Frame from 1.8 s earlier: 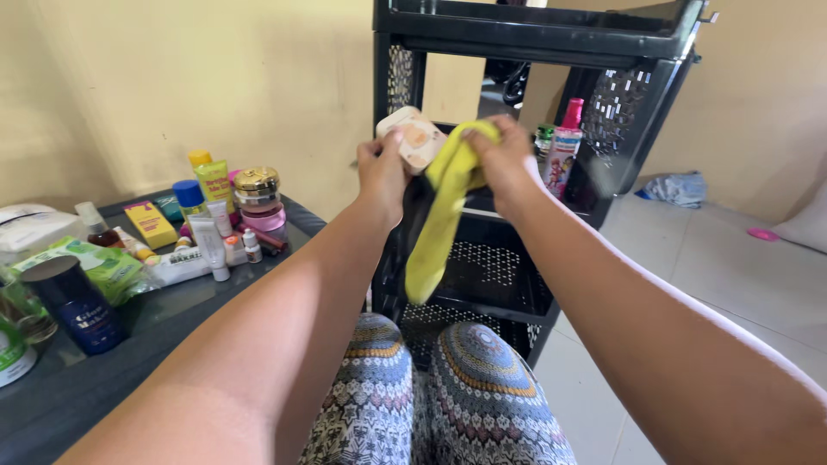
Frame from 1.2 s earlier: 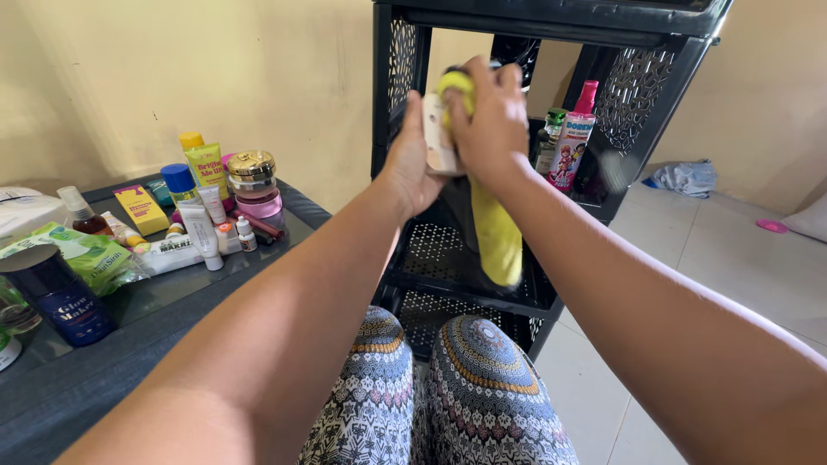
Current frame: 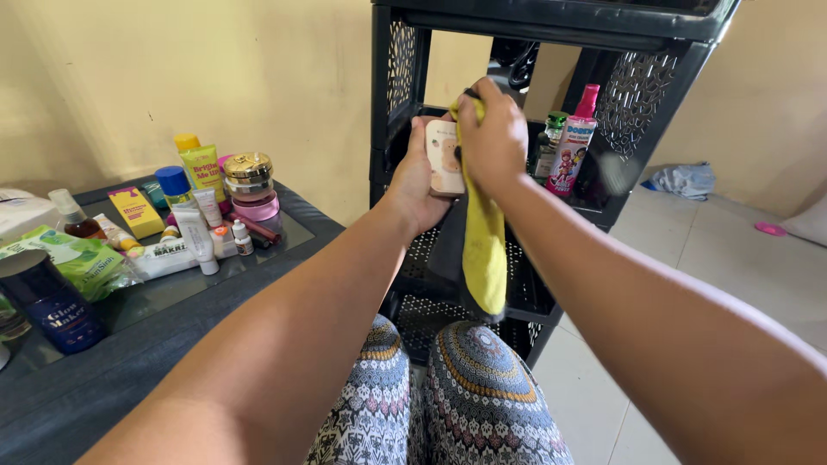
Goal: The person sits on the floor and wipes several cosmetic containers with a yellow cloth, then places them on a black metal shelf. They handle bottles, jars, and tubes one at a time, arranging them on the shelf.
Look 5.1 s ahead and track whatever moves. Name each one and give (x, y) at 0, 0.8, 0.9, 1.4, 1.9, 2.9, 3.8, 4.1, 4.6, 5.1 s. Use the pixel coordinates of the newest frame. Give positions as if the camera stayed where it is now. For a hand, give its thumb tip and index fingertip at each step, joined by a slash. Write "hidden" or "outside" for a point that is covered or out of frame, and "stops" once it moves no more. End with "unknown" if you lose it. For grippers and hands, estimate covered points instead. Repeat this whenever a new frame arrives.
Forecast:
yellow and gray cloth: (478, 226) (430, 261) (409, 257) (423, 243) (422, 225) (459, 220) (439, 228) (450, 213) (448, 221) (436, 204)
cream rectangular compact case: (445, 158) (412, 140) (408, 137) (409, 143) (423, 146) (445, 160) (458, 145) (463, 139) (446, 142) (462, 142)
left hand: (416, 118)/(461, 114) (381, 130)/(426, 136) (369, 116)/(427, 114) (391, 122)/(411, 133) (414, 106)/(456, 113) (431, 121)/(456, 138) (425, 130)/(455, 145) (448, 114)/(459, 116) (447, 117)/(411, 118) (426, 115)/(406, 122)
right hand: (460, 97)/(469, 89) (403, 160)/(415, 140) (393, 176)/(400, 153) (429, 140)/(445, 139) (440, 128)/(445, 100) (456, 139)/(458, 117) (447, 158)/(447, 130) (473, 117)/(458, 114) (478, 109)/(455, 140) (468, 120)/(462, 128)

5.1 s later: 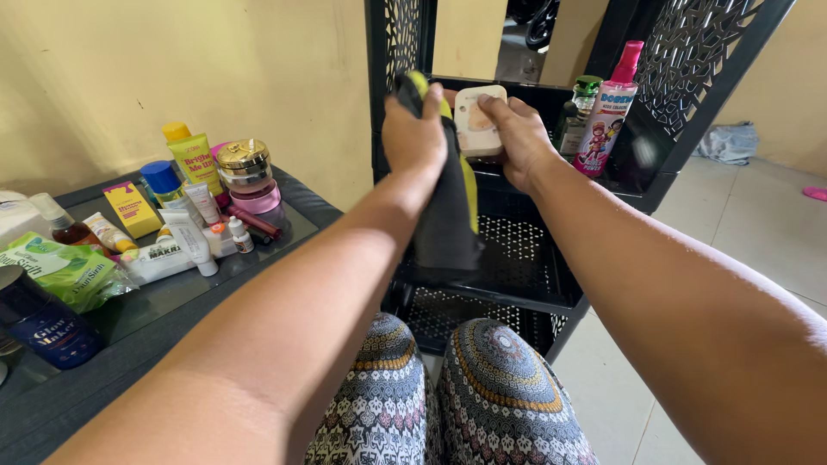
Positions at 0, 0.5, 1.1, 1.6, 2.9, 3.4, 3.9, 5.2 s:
yellow and gray cloth: (448, 194) (453, 203) (452, 210) (441, 210) (452, 235) (451, 246) (452, 250) (459, 244)
cream rectangular compact case: (479, 121) (493, 122) (508, 121) (498, 127) (495, 111) (502, 122) (504, 128) (507, 114)
left hand: (437, 90)/(414, 99) (475, 98)/(474, 75) (504, 97)/(511, 80) (486, 98)/(477, 98) (500, 159)/(517, 136) (501, 153)/(518, 128) (494, 149)/(494, 132) (510, 144)/(528, 123)
right hand: (486, 95)/(480, 104) (522, 87)/(488, 91) (519, 89)/(488, 89) (510, 97)/(485, 97) (522, 86)/(488, 94) (530, 97)/(493, 99) (526, 97)/(485, 101) (530, 98)/(503, 106)

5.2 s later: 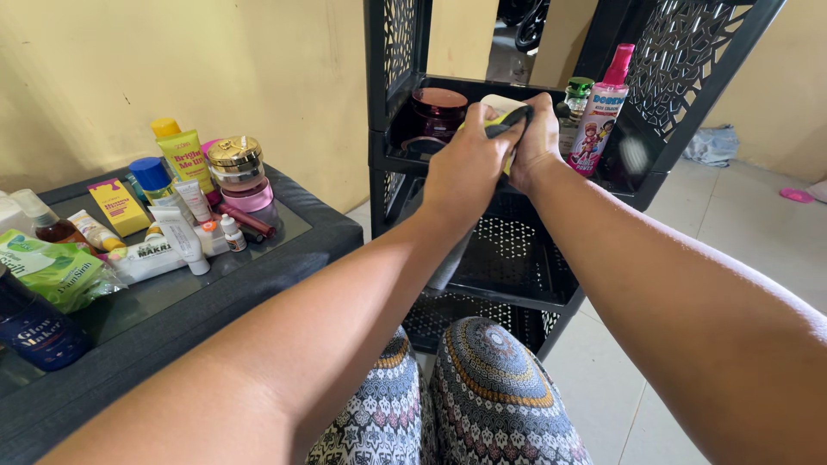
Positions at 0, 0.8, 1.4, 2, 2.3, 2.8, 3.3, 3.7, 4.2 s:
yellow and gray cloth: (456, 245) (450, 228) (451, 252) (444, 255) (441, 251) (445, 240) (462, 223) (425, 272) (423, 378)
cream rectangular compact case: (504, 114) (499, 129) (504, 125) (502, 123) (504, 121) (508, 111) (496, 124) (486, 141) (485, 144)
left hand: (508, 145)/(526, 123) (465, 143)/(476, 115) (496, 182)/(500, 164) (496, 188)/(510, 169) (499, 158)/(504, 148) (511, 143)/(519, 132) (475, 132)/(456, 114) (458, 196)/(456, 205) (435, 160)/(439, 183)
right hand: (528, 98)/(500, 106) (533, 97)/(506, 101) (538, 96)/(489, 98) (535, 97)/(487, 99) (533, 95)/(489, 95) (527, 98)/(500, 105) (526, 81)/(499, 102) (520, 89)/(512, 111) (523, 89)/(506, 113)

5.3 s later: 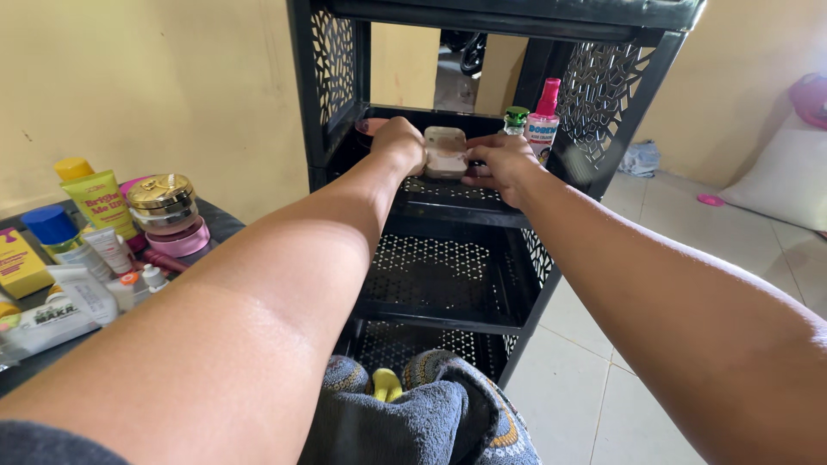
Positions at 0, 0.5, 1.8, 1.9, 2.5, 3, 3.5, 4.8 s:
cream rectangular compact case: (445, 152) (438, 169) (418, 166) stops
gold-lidded cosmetic jar: (162, 201) (162, 201) (162, 201) (162, 201) (162, 201) (162, 201) (160, 182) (339, 191)
left hand: (423, 151)/(423, 151) (418, 167)/(417, 165) (384, 151)/(393, 146) (364, 155)/(374, 149) (154, 185)/(158, 176) (154, 189)/(151, 188) (172, 184)/(161, 194) (319, 158)/(328, 151)
right hand: (469, 155)/(465, 146) (463, 165)/(454, 161) (422, 148)/(418, 153) (397, 147)/(393, 154) (229, 173)/(225, 183) (206, 165)/(201, 161) (174, 175)/(184, 167) (346, 156)/(330, 151)

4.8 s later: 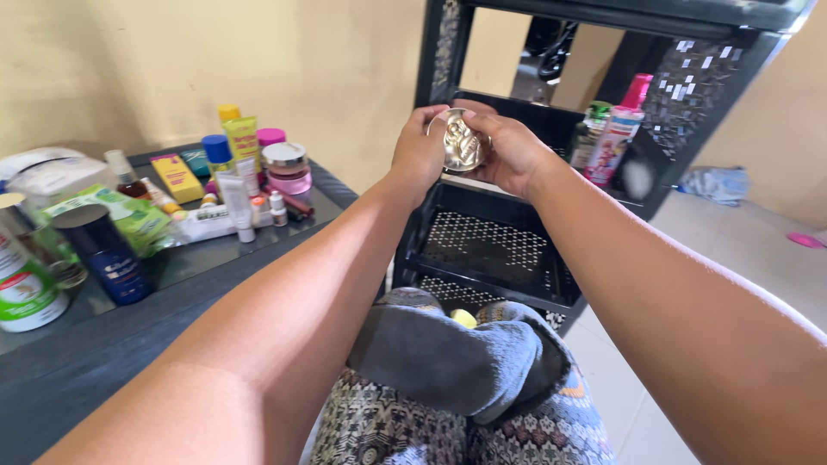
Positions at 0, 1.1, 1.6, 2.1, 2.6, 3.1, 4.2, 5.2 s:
yellow and gray cloth: (452, 362) (472, 255) (495, 189) (512, 207) (506, 206) (513, 224) (514, 197) (516, 201)
gold-lidded cosmetic jar: (461, 141) (553, 134) (553, 139) (546, 134) (543, 129) (540, 123) (561, 131) (557, 128)
left hand: (443, 116)/(447, 113) (505, 162)/(509, 179) (553, 116)/(518, 69) (525, 124)/(497, 81) (549, 178)/(571, 136) (553, 170)/(569, 122) (543, 121)/(553, 95) (547, 122)/(541, 98)
right hand: (470, 114)/(456, 109) (570, 101)/(557, 110) (566, 96)/(552, 111) (577, 98)/(559, 118) stops

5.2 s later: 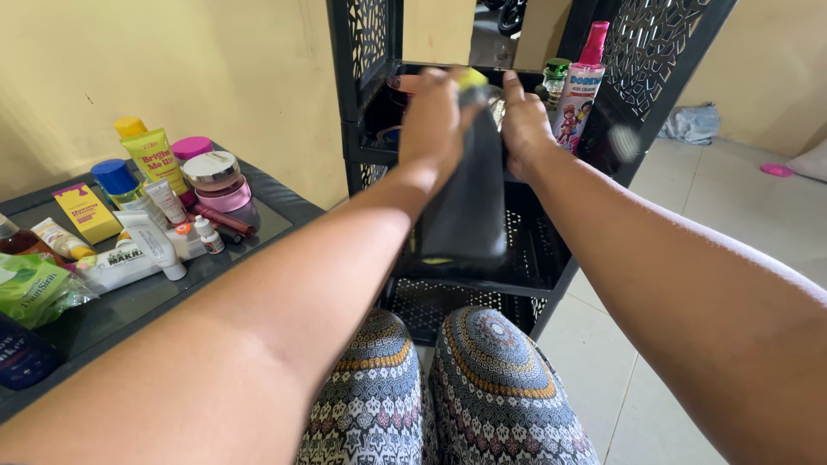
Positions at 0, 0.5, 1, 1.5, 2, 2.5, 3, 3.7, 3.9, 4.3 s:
yellow and gray cloth: (469, 185) (471, 200) (472, 192) (443, 175) (456, 193) (466, 201) (464, 196) (477, 206) (475, 202) (475, 209)
left hand: (481, 101)/(471, 73) (490, 152)/(500, 115) (499, 143)/(510, 108) (466, 85)/(461, 63) (458, 116)/(459, 91) (481, 123)/(474, 93) (497, 144)/(507, 111) (503, 151)/(518, 117) (492, 136)/(500, 103) (505, 153)/(516, 124)
right hand: (514, 73)/(503, 95) (522, 74)/(508, 91) (527, 71)/(497, 88) (520, 63)/(494, 86) (529, 65)/(502, 85) (531, 66)/(498, 76) (515, 67)/(490, 85) (520, 76)/(494, 92) (523, 67)/(498, 81) (520, 75)/(492, 90)

